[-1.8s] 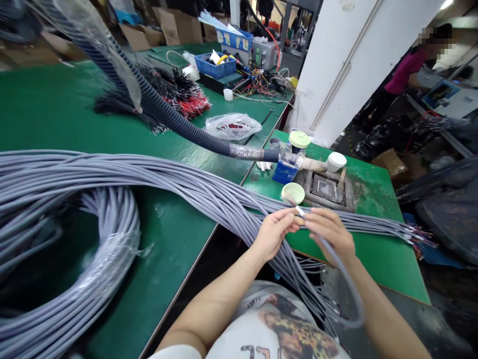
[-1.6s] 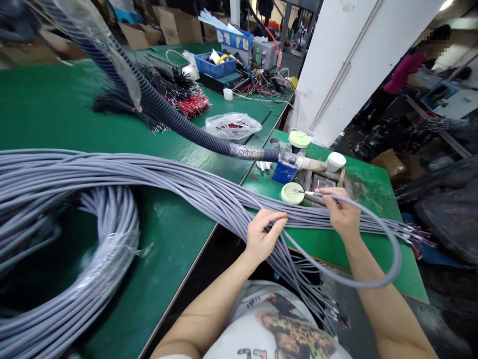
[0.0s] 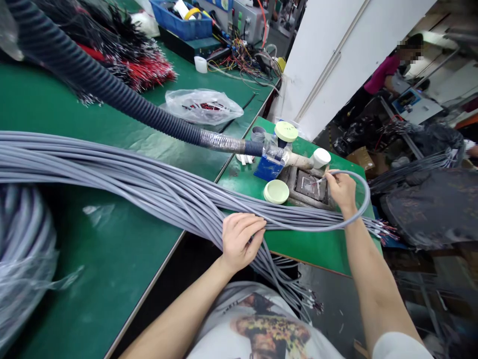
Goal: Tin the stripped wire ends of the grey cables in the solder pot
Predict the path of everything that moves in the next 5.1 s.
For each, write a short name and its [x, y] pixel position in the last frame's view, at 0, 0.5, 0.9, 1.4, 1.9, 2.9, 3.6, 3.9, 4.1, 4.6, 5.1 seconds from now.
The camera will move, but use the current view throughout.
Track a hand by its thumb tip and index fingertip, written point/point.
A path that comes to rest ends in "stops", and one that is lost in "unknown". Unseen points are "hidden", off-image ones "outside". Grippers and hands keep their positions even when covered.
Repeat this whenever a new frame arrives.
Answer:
grey cable with stripped wire ends: [351, 220] [373, 263] [337, 307] [327, 306] [326, 300] [319, 286] [313, 276] [314, 278] [313, 277] [308, 275] [316, 286]
left hand: [261, 230]/[266, 225] [261, 230]/[266, 225] [305, 242]/[310, 248] [313, 252]/[312, 257] [317, 255]/[313, 264] [311, 260]/[302, 253] [302, 254]/[295, 253] [303, 245]/[302, 242] [301, 243]/[300, 240] [300, 238]/[297, 236] [300, 241]/[297, 241]
right hand: [328, 175]/[324, 176] [340, 188]/[334, 184] [321, 280]/[321, 273] [317, 292]/[317, 286] [324, 281]/[319, 276] [307, 262]/[305, 272] [306, 258]/[303, 267] [304, 258]/[301, 268] [302, 258]/[300, 268] [298, 257]/[297, 265] [304, 249]/[300, 259]

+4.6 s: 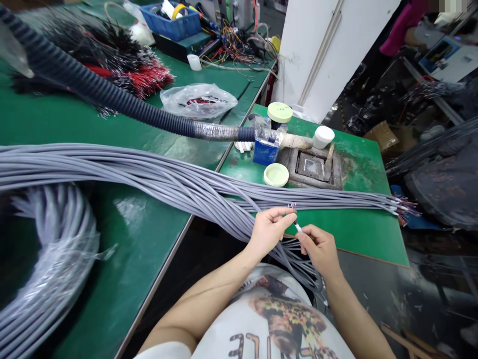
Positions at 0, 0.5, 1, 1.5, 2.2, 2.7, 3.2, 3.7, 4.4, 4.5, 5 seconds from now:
grey cable with stripped wire ends: [308, 249] [314, 259] [314, 259] [307, 254] [331, 233] [334, 231] [348, 228] [347, 227] [352, 261] [355, 268] hidden
left hand: [296, 214]/[296, 214] [297, 217]/[295, 218] [298, 218]/[294, 221] [289, 209]/[288, 212] [285, 218]/[288, 215] [284, 218]/[287, 216] [285, 219]/[288, 217] [285, 220]/[288, 217] [286, 221]/[289, 218] [286, 221]/[289, 218] [306, 223]/[308, 213]
right hand: [298, 233]/[298, 242] [303, 226]/[300, 236] [301, 218]/[301, 227] [293, 205]/[294, 211] [280, 170]/[286, 176] [289, 166]/[295, 173] [320, 162]/[325, 171] [318, 162]/[323, 170] [322, 199]/[322, 211] [328, 205]/[328, 217] [367, 290]/[367, 286]

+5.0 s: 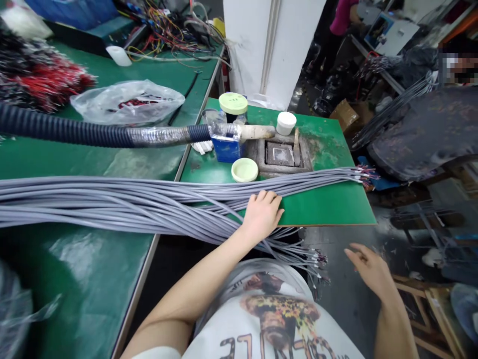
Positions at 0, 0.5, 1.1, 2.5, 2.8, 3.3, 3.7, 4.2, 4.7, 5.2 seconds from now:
grey cable with stripped wire ends: hidden [321, 217] [318, 225] [304, 224] [300, 223] [296, 218] [295, 217] [294, 219] [315, 252] [315, 253]
left hand: [283, 210]/[283, 199] [296, 227]/[293, 229] [308, 206]/[310, 199] [293, 203]/[291, 208] [289, 206]/[290, 208] [285, 203]/[284, 204] [286, 203]/[285, 201] [288, 202]/[284, 200] [290, 215]/[292, 215] [288, 206]/[285, 209]
right hand: [347, 252]/[347, 249] [352, 205]/[338, 198] [316, 230]/[308, 224] [302, 222]/[293, 225] [297, 222]/[289, 223] [294, 222]/[288, 224] [293, 222]/[288, 224] [292, 223]/[288, 225] [296, 212]/[292, 227] [291, 204]/[288, 211]

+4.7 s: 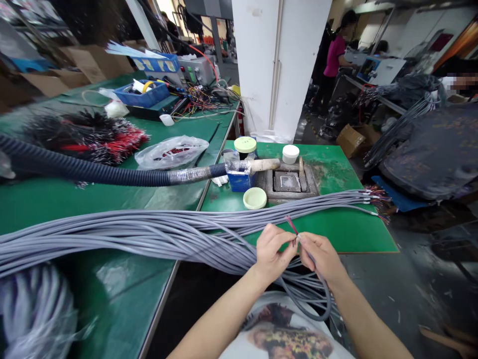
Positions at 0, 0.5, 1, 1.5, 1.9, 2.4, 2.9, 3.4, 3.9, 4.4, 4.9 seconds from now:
grey cable with stripped wire ends: [321, 279] [320, 280] [311, 273] [316, 250] [320, 241] [327, 237] [335, 227] [333, 227] [318, 236] [333, 226] [337, 226]
left hand: [294, 240]/[296, 239] [291, 230]/[288, 234] [278, 226]/[276, 228] [258, 230]/[254, 216] [260, 234]/[263, 227] [260, 235]/[264, 230] stops
right hand: [300, 236]/[298, 253] [295, 229]/[292, 236] [281, 227]/[281, 229] [264, 196]/[271, 201] [261, 192]/[264, 196] [275, 182]/[280, 187] [294, 177]/[299, 182] [288, 176]/[294, 181] [261, 192]/[263, 195] [288, 176]/[293, 180] [296, 178]/[300, 182]

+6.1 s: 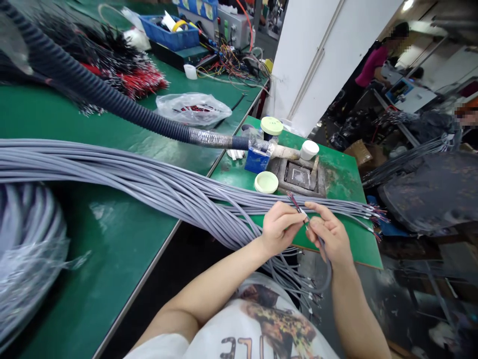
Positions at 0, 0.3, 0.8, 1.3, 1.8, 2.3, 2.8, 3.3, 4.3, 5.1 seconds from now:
grey cable with stripped wire ends: [327, 264] [317, 263] [299, 270] [286, 261] [285, 259] [333, 214] [322, 207] [335, 207] [323, 205] [296, 272]
left hand: [300, 215]/[301, 214] [301, 214]/[301, 208] [305, 238]/[310, 243] [278, 219]/[285, 225] [269, 209]/[280, 214] [262, 216]/[266, 210] [262, 218]/[266, 213] [262, 219]/[266, 214] [264, 219]/[268, 215] [276, 227]/[288, 229]
right hand: [310, 220]/[305, 204] [308, 225]/[309, 208] [303, 212]/[301, 215] [291, 209]/[288, 209] [278, 233]/[268, 226] [295, 165]/[290, 166] [279, 162]/[276, 164] [307, 156]/[303, 158] [315, 161]/[311, 163] [290, 257]/[279, 253]

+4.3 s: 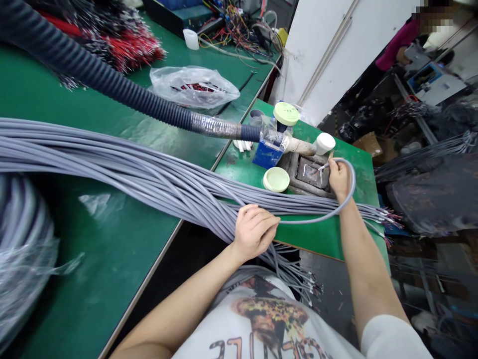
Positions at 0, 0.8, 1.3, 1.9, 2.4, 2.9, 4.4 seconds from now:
grey cable with stripped wire ends: [338, 209] [306, 281] [303, 281] [305, 284] [318, 299] [341, 303] hidden
left hand: [275, 225]/[281, 222] [290, 238]/[302, 238] [292, 248]/[300, 251] [292, 252]/[302, 252] [313, 263]/[307, 269] [317, 226]/[318, 217] [347, 250]/[340, 243]
right hand: [333, 160]/[328, 162] [303, 271]/[293, 269] [308, 283]/[294, 276] [306, 280]/[303, 277] [308, 290]/[305, 286] [341, 307]/[344, 288] [347, 277]/[339, 262]

